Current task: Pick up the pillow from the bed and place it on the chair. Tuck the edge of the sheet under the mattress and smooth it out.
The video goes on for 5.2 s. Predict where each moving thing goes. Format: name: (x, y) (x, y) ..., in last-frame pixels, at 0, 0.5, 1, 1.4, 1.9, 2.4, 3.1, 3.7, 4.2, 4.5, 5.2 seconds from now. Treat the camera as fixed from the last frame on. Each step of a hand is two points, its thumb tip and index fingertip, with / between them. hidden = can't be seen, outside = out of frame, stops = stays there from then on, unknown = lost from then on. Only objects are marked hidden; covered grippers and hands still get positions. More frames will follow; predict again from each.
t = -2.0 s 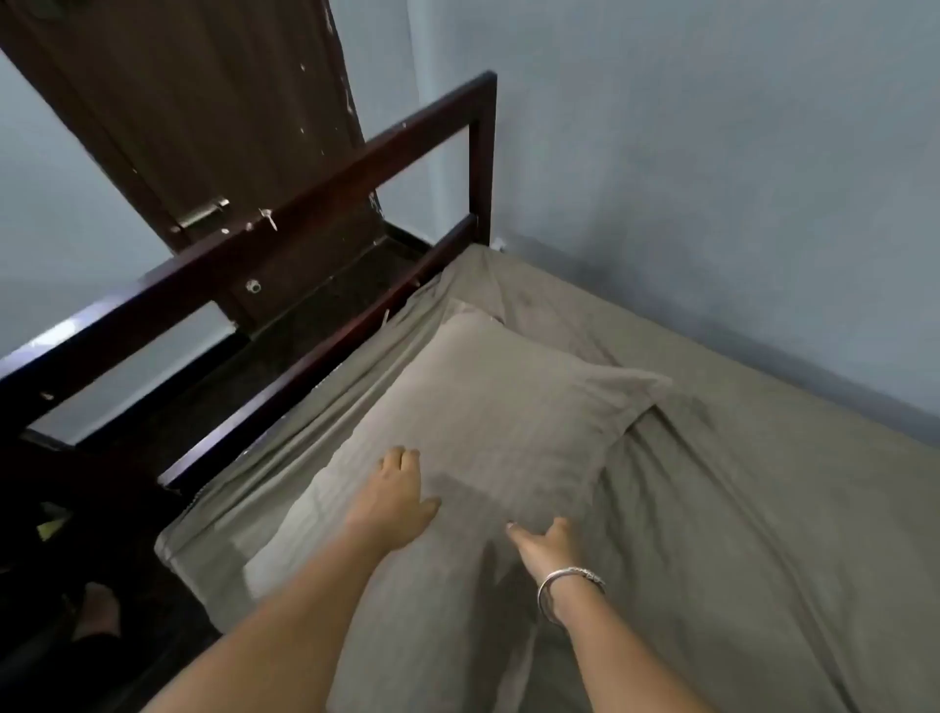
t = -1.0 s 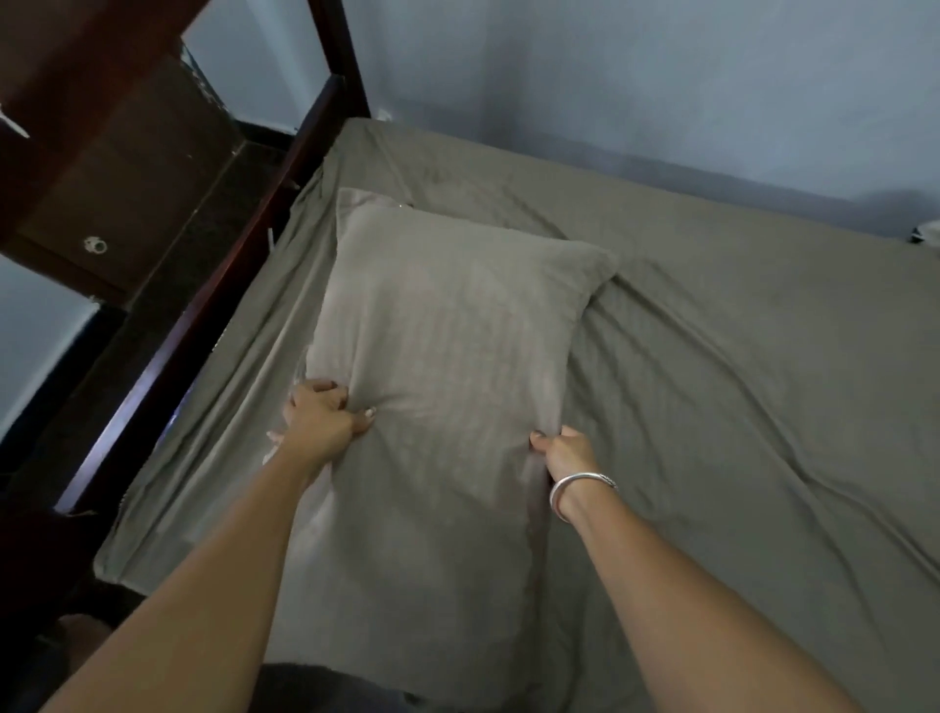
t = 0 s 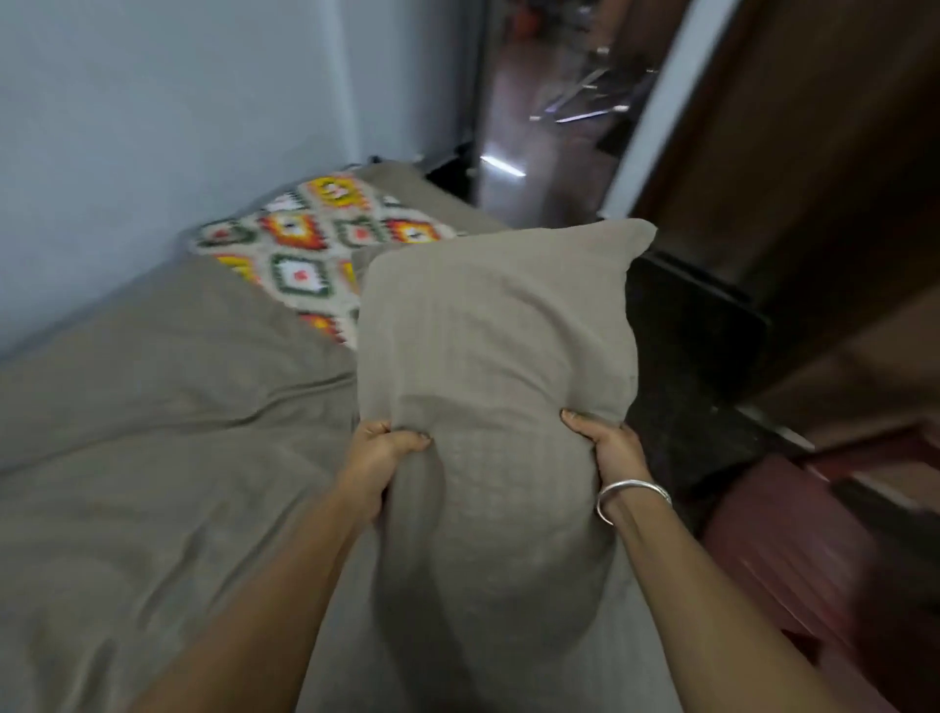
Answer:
grey-beige pillow: (499, 463) outside outside outside outside outside hidden hidden hidden hidden hidden
grey-green bed sheet: (176, 456) (176, 456) (176, 456) (176, 456) (176, 456) (176, 456) (176, 456) (176, 456) (176, 456) (176, 456) outside
left hand: (430, 446)/(437, 441) (857, 444)/(857, 444) outside outside (884, 490)/(873, 462) (650, 421)/(621, 388) (206, 564)/(136, 559) outside outside outside outside
right hand: (557, 421)/(565, 408) outside outside outside (891, 491)/outside (658, 405)/(693, 385) (207, 534)/(240, 494) outside outside outside outside

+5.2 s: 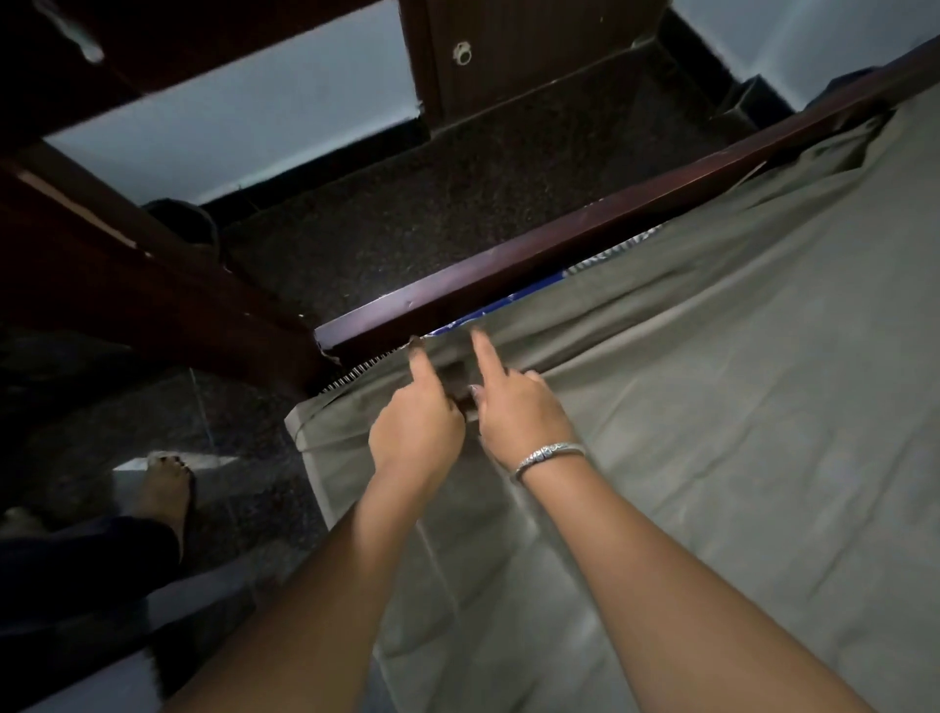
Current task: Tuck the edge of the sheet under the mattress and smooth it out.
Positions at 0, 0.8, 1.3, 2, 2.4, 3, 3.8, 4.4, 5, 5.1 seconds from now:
grey-green bed sheet: (734, 426) (654, 385) (717, 488) (879, 614) outside (743, 455) (722, 427) (731, 472) (751, 415) (742, 411)
left hand: (440, 392)/(407, 337) (333, 439)/(300, 378) (475, 572)/(447, 488) (632, 711)/(644, 626) (650, 660)/(620, 564) (426, 410)/(368, 382) (443, 418)/(387, 371) (681, 324)/(713, 248) (723, 307)/(729, 188) (721, 305)/(733, 185)
right hand: (476, 382)/(474, 318) (431, 373)/(400, 282) (477, 545)/(495, 477) (664, 678)/(702, 628) outside/(713, 661) (459, 429)/(470, 354) (468, 410)/(472, 372) (707, 307)/(753, 247) (737, 239)/(742, 178) (740, 235)/(734, 184)

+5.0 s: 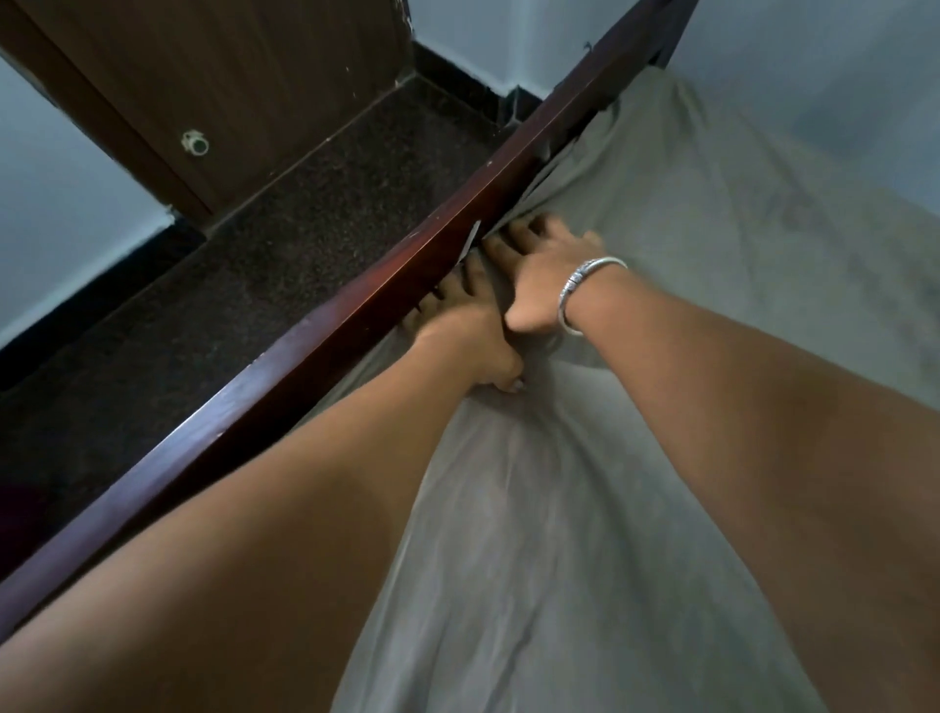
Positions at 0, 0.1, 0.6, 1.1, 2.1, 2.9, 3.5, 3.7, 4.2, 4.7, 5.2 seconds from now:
grey-green bed sheet: (587, 515) (577, 512) (615, 469) (638, 424) (645, 437) (777, 500) (599, 644) (520, 664) outside outside outside
left hand: (515, 389)/(470, 250) (513, 386)/(475, 242) (520, 370)/(517, 257) (592, 302)/(566, 154) (611, 277)/(595, 140) (570, 533)/(550, 457) outside/(284, 648) outside/(209, 705) outside outside outside
right hand: (499, 306)/(482, 231) (501, 300)/(480, 238) (535, 298)/(532, 223) (579, 191)/(565, 137) (610, 172)/(622, 107) (577, 489)/(607, 424) outside/(371, 598) (287, 707)/(323, 587) outside outside outside

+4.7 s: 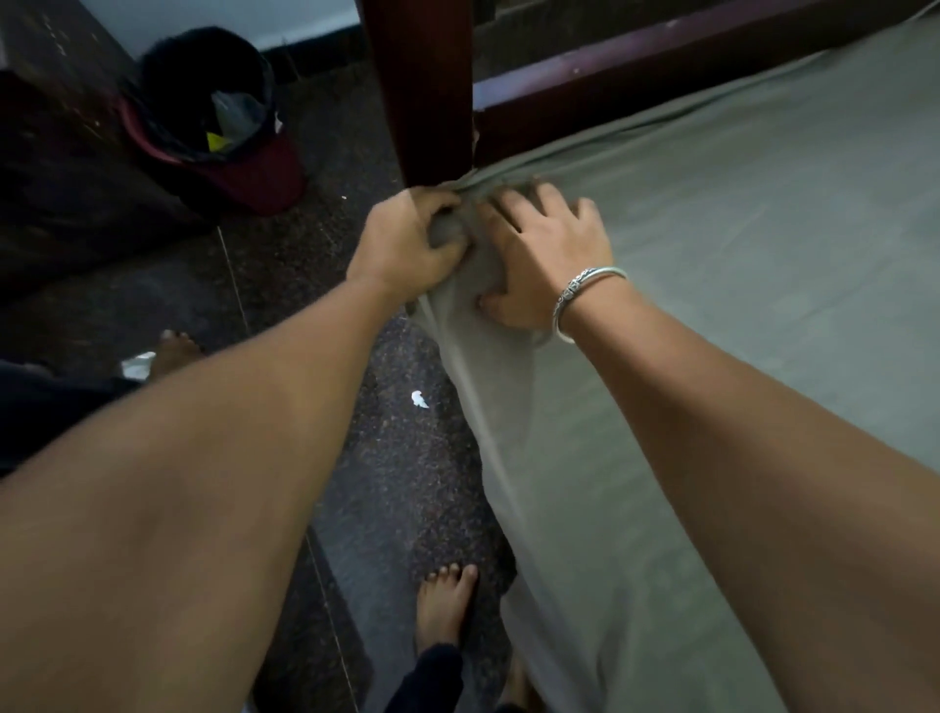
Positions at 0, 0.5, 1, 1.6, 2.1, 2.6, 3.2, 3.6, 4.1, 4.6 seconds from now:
grey-green bed sheet: (778, 294) (738, 241) (856, 428) (823, 425) (820, 423) (891, 558) (925, 690) outside outside outside
left hand: (462, 241)/(451, 198) (466, 240)/(457, 239) (592, 363)/(555, 268) (585, 355)/(576, 275) (611, 389)/(627, 318) (729, 575)/(736, 483) outside outside outside outside
right hand: (481, 291)/(478, 193) (435, 269)/(435, 213) (605, 409)/(652, 343) (537, 406)/(612, 328) (583, 401)/(658, 356) (712, 577)/(764, 531) outside outside outside outside

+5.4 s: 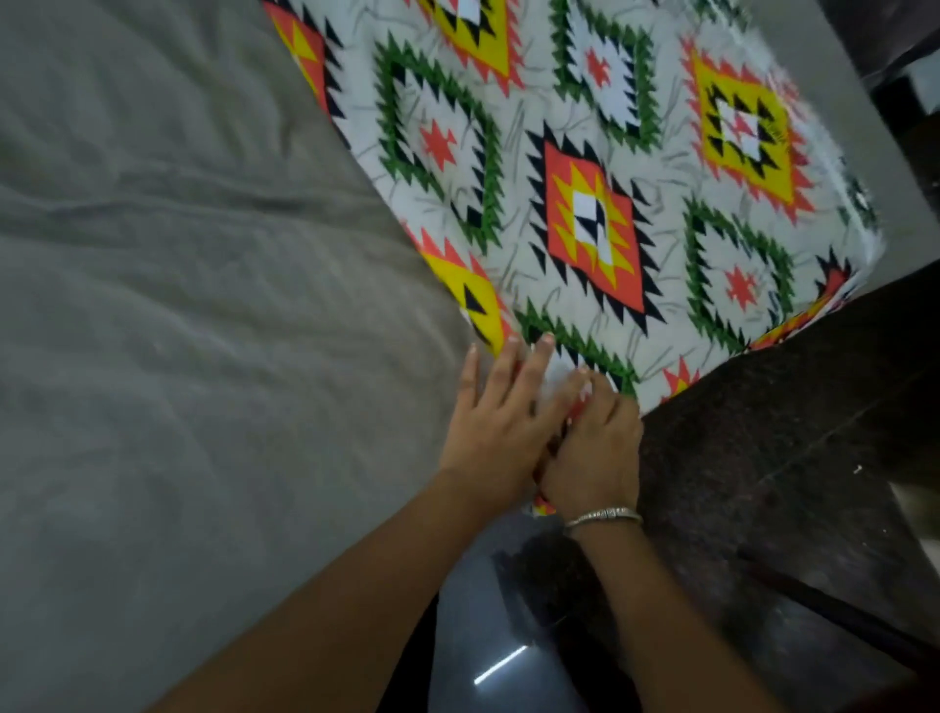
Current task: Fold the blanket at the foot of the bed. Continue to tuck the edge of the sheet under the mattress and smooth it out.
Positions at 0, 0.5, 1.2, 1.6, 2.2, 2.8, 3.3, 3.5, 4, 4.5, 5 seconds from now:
grey-green bed sheet: (191, 338) (191, 338) (191, 338) (191, 338) (362, 312) (403, 323) (485, 266) (505, 242) (535, 222) (517, 230) (507, 230)
colorful diamond-patterned blanket: (580, 162) (508, 0) outside (303, 55) stops
left hand: (550, 419)/(562, 370) outside/(577, 29) outside (508, 213)/(462, 165) (630, 264)/(574, 229) (701, 281)/(655, 245) (816, 210)/(763, 167) (832, 193)/(796, 137) (889, 154)/(865, 93) (840, 77)/(795, 39) outside
right hand: (546, 416)/(577, 385) outside outside (534, 197)/(513, 158) (621, 230)/(616, 181) (682, 258)/(670, 219) (775, 200)/(762, 167) (798, 184)/(782, 157) (864, 141)/(852, 114) (802, 87)/(782, 55) outside

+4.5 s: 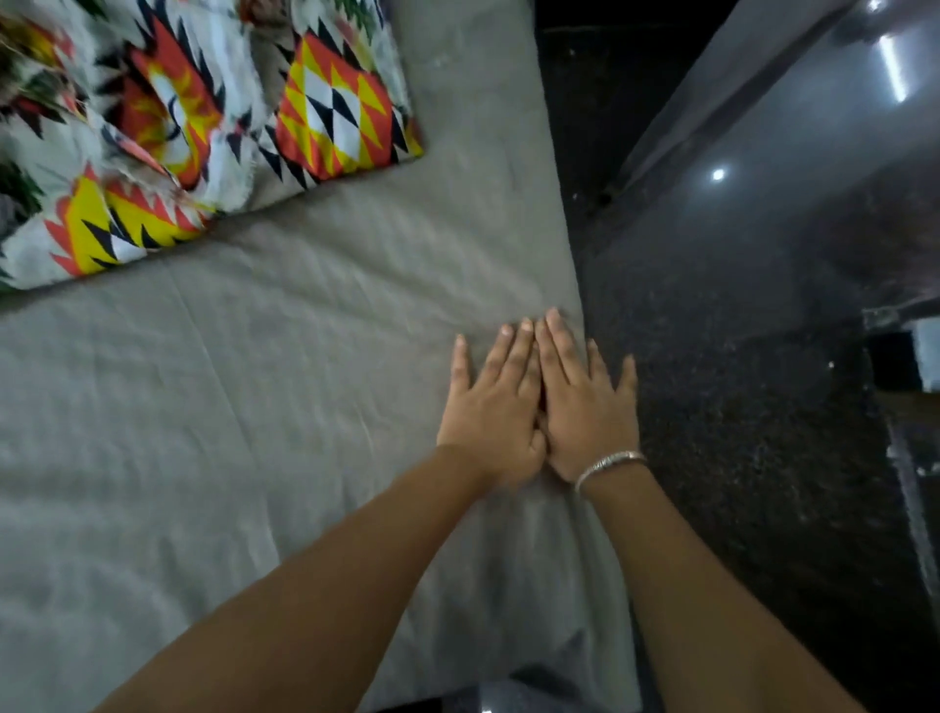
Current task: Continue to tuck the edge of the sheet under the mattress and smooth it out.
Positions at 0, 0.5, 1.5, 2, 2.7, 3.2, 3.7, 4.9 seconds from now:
grey-green bed sheet: (235, 412) (227, 294) (331, 201) outside outside outside outside outside
left hand: (537, 420)/(536, 335) (510, 240)/(493, 183) (489, 64)/(442, 11) outside outside outside outside outside
right hand: (533, 395)/(543, 339) (498, 230)/(497, 157) (476, 38)/outside outside outside outside outside outside

